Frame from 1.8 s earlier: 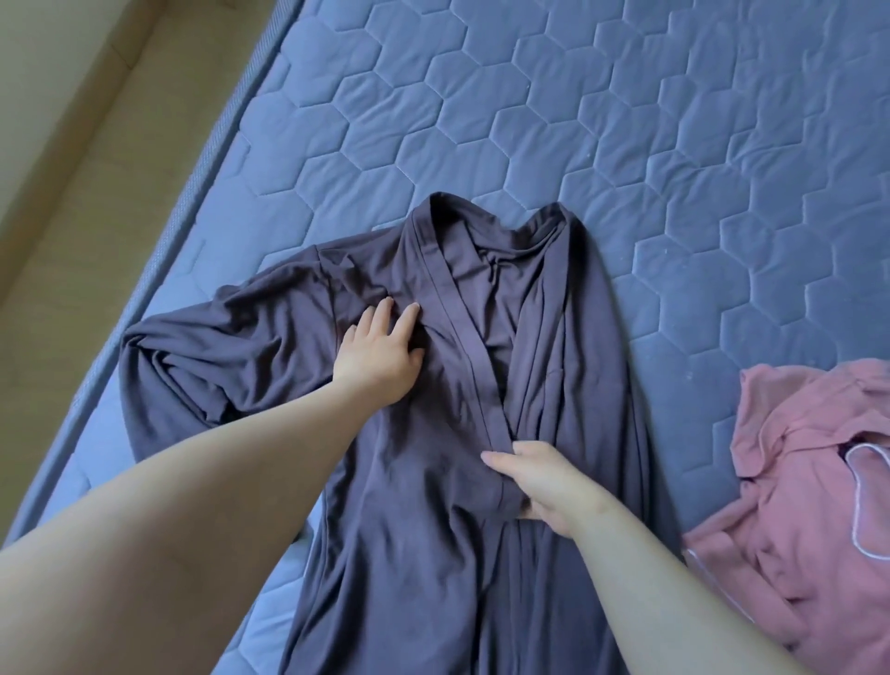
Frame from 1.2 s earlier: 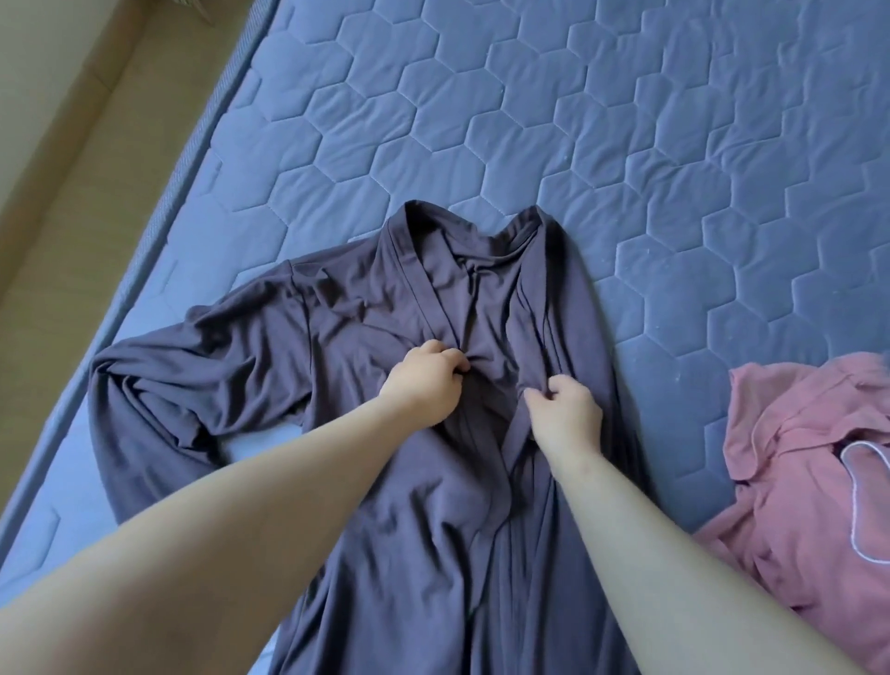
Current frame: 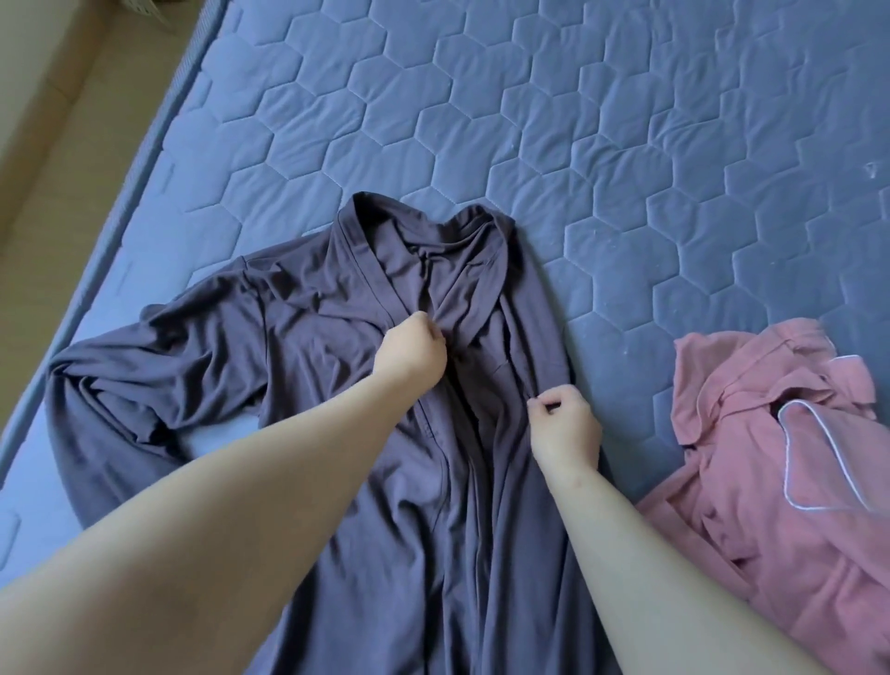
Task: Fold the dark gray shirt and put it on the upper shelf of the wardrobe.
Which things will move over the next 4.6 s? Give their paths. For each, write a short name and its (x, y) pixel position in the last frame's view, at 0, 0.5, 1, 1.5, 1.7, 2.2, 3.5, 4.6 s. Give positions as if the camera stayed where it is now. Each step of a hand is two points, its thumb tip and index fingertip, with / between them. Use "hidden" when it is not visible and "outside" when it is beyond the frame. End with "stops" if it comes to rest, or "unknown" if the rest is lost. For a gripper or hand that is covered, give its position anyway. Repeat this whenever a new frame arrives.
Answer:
dark gray button-up shirt: (424, 459) (442, 462) (460, 457) (451, 444) (451, 435) (468, 472) (451, 488) (463, 504)
left hand: (428, 326)/(432, 340) (454, 348)/(439, 330) (444, 332)/(440, 342) (474, 300)/(443, 304) (467, 298)/(467, 298) (473, 384)/(467, 333) outside/(432, 673) (509, 580)/(452, 572)
right hand: (538, 398)/(543, 398) (537, 417)/(561, 433) (680, 360)/(669, 365) (616, 328)/(647, 288) (617, 355)/(610, 350) (593, 445)/(598, 436) outside outside

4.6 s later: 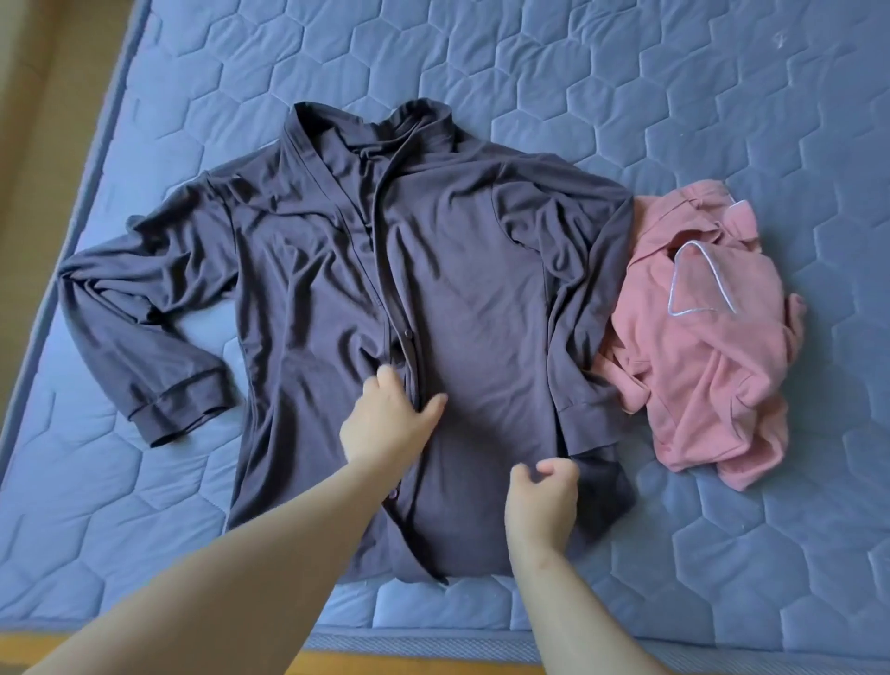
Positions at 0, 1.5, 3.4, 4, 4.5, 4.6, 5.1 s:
dark gray button-up shirt: (403, 341) (387, 336) (322, 326) (327, 270) (381, 314) (385, 321) (368, 325)
left hand: (442, 392)/(397, 392) (357, 412)/(349, 405) outside (213, 60)/(218, 36) (228, 244)/(226, 227) (226, 281)/(234, 264) (208, 281)/(217, 267)
right hand: (525, 467)/(539, 464) (464, 444)/(469, 440) (377, 253)/(390, 259) unknown

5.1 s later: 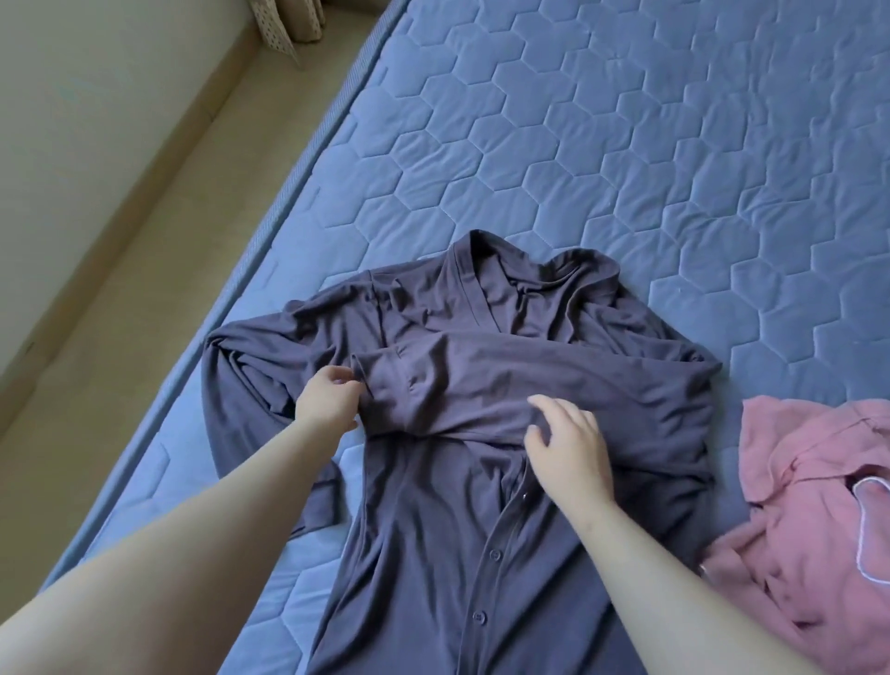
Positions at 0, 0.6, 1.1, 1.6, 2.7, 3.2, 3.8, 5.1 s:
dark gray button-up shirt: (501, 480) (487, 466) (381, 487) (334, 528) (495, 513) (541, 477) (521, 469) (527, 477)
left hand: (348, 389)/(357, 372) (235, 441)/(227, 451) outside outside (378, 285)/(426, 353) (431, 377)/(435, 376) (395, 332)/(351, 311) (515, 381)/(526, 377)
right hand: (535, 427)/(529, 397) (338, 474)/(328, 467) (229, 412)/(211, 405) (98, 414)/(122, 361) (716, 141)/(714, 128) (742, 423)/(746, 414) (657, 411)/(668, 422) (654, 427)/(666, 444)

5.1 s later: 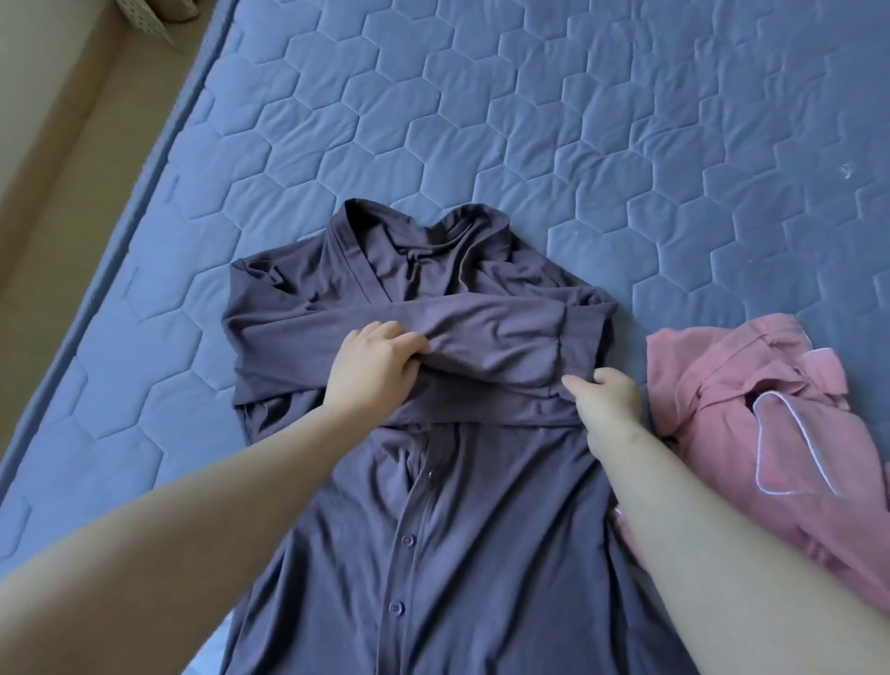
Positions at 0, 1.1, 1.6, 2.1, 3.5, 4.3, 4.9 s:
dark gray button-up shirt: (438, 452) (361, 458) (351, 453) (326, 504) (340, 499) (244, 406) (328, 321)
left hand: (409, 355)/(424, 349) (358, 310)/(349, 307) (233, 332)/(240, 323) (289, 460)/(265, 465) outside/(255, 662) (74, 322)/(114, 337) (261, 385)/(240, 364)
right hand: (564, 379)/(577, 394) (309, 390)/(330, 347) (391, 473)/(408, 417) (336, 614)/(355, 601) outside (378, 341)/(328, 342) (367, 376)/(413, 359)

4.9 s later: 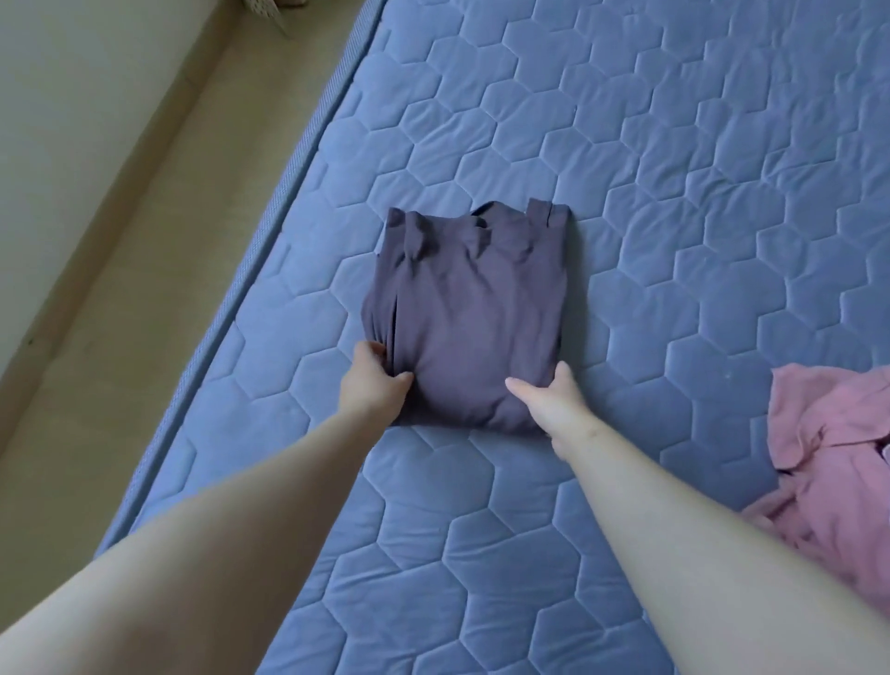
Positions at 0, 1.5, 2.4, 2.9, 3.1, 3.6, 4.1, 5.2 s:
dark gray button-up shirt: (470, 320) (507, 554) hidden hidden hidden hidden hidden hidden
left hand: (407, 371)/(385, 350) (477, 484)/(471, 490) unknown
right hand: (504, 376)/(538, 364) (589, 505)/(558, 514) unknown

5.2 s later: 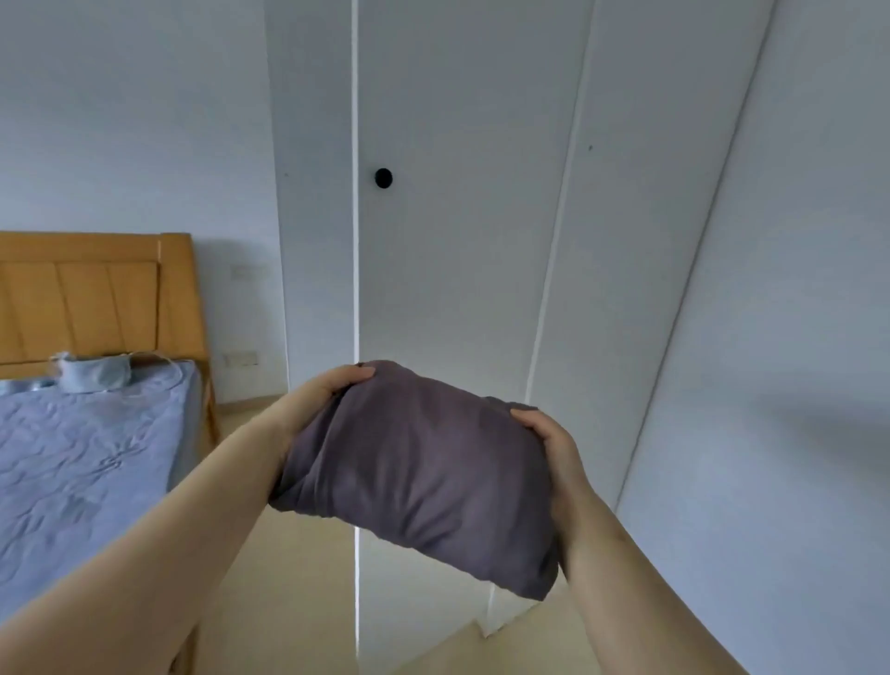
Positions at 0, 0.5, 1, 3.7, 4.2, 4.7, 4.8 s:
dark gray button-up shirt: (428, 473) (212, 399) (159, 293) (484, 89) (486, 113) (487, 135) (490, 135)
left hand: (377, 366)/(392, 384) (136, 330)/(144, 347) (102, 244)/(114, 254) (464, 71)/(469, 75) unknown

